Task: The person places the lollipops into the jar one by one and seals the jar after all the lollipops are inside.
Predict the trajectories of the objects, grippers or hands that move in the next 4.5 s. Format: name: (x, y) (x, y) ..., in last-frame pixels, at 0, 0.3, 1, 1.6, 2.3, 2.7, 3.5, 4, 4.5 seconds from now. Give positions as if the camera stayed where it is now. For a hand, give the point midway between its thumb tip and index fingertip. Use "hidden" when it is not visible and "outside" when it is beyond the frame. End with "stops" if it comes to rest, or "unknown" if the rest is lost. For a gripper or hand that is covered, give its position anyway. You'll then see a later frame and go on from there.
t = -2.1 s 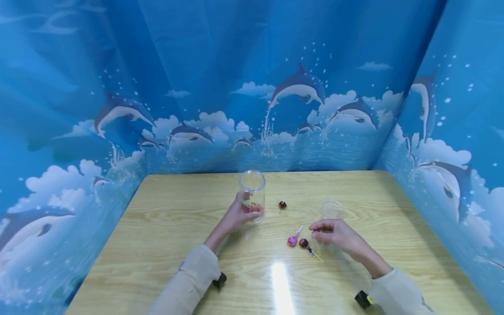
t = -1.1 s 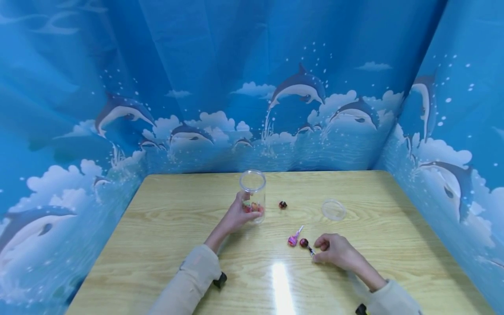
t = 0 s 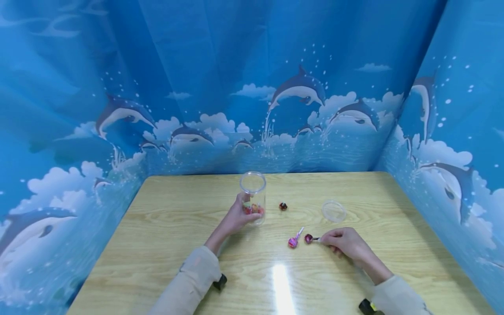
dark red lollipop: (310, 238) (313, 232) (317, 209) (305, 194) (280, 181) (266, 176) (252, 177) hidden hidden
right hand: (321, 241) (325, 231) (331, 208) (319, 193) (293, 177) (279, 172) (263, 169) (260, 166) (272, 168)

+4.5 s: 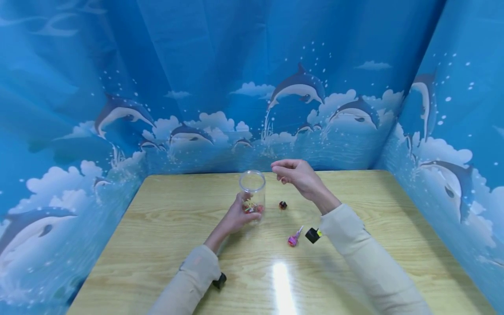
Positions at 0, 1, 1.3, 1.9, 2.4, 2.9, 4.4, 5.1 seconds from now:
pink lollipop: (294, 239) (294, 239) (294, 239) (294, 239) (294, 240) (294, 240) (302, 201) (283, 182)
right hand: (271, 167) (303, 199) (306, 209) (301, 226) (301, 232) (305, 237) (318, 202) (299, 181)

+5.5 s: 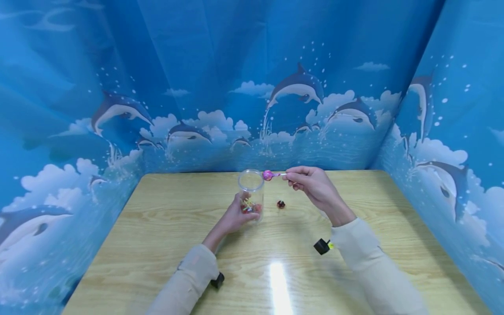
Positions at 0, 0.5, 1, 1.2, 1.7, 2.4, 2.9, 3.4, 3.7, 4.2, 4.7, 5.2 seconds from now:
pink lollipop: (270, 175) (260, 173) (255, 178) (260, 182) (258, 209) stops
red and black lollipop: (280, 204) (280, 204) (280, 204) (280, 204) (280, 204) (280, 204) (280, 204) (284, 205) (286, 206) (287, 207) (287, 200) (291, 183)
right hand: (285, 173) (274, 170) (264, 168) (262, 168) (268, 170) (278, 191) (277, 202) (287, 203) (294, 205) (297, 205) (299, 199) (304, 182)

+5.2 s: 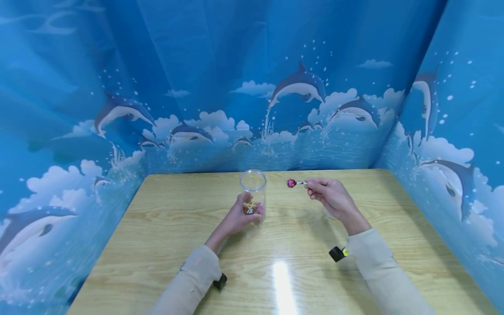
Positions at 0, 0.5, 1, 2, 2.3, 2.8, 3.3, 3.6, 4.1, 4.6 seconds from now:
red and black lollipop: (293, 183) (283, 171) (268, 168) (257, 180) (259, 183) hidden hidden hidden hidden hidden
right hand: (305, 181) (296, 168) (282, 164) (266, 169) (261, 171) (271, 171) (308, 181) (326, 189) (342, 203) (338, 210)

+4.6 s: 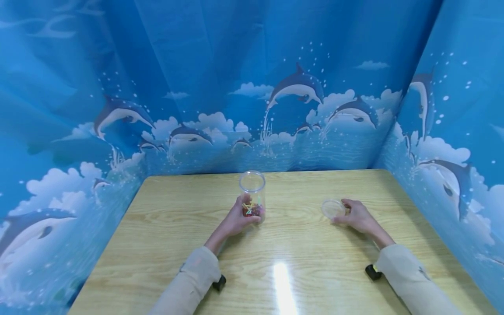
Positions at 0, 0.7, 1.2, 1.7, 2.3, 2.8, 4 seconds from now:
clear plastic jar lid: (333, 209) (322, 199) (299, 188) (281, 181) (279, 180) (280, 173) (255, 177)
right hand: (337, 210) (323, 200) (301, 189) (283, 182) (281, 179) (281, 173) (254, 176)

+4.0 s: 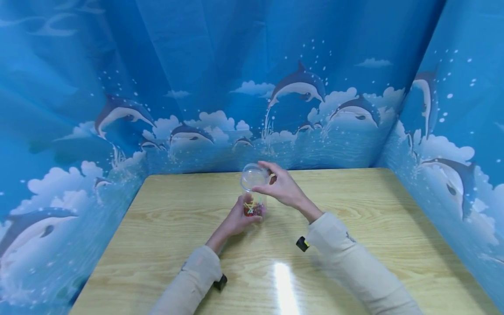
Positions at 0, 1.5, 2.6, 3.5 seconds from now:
right hand: (255, 175) (263, 182) (260, 174) (259, 176)

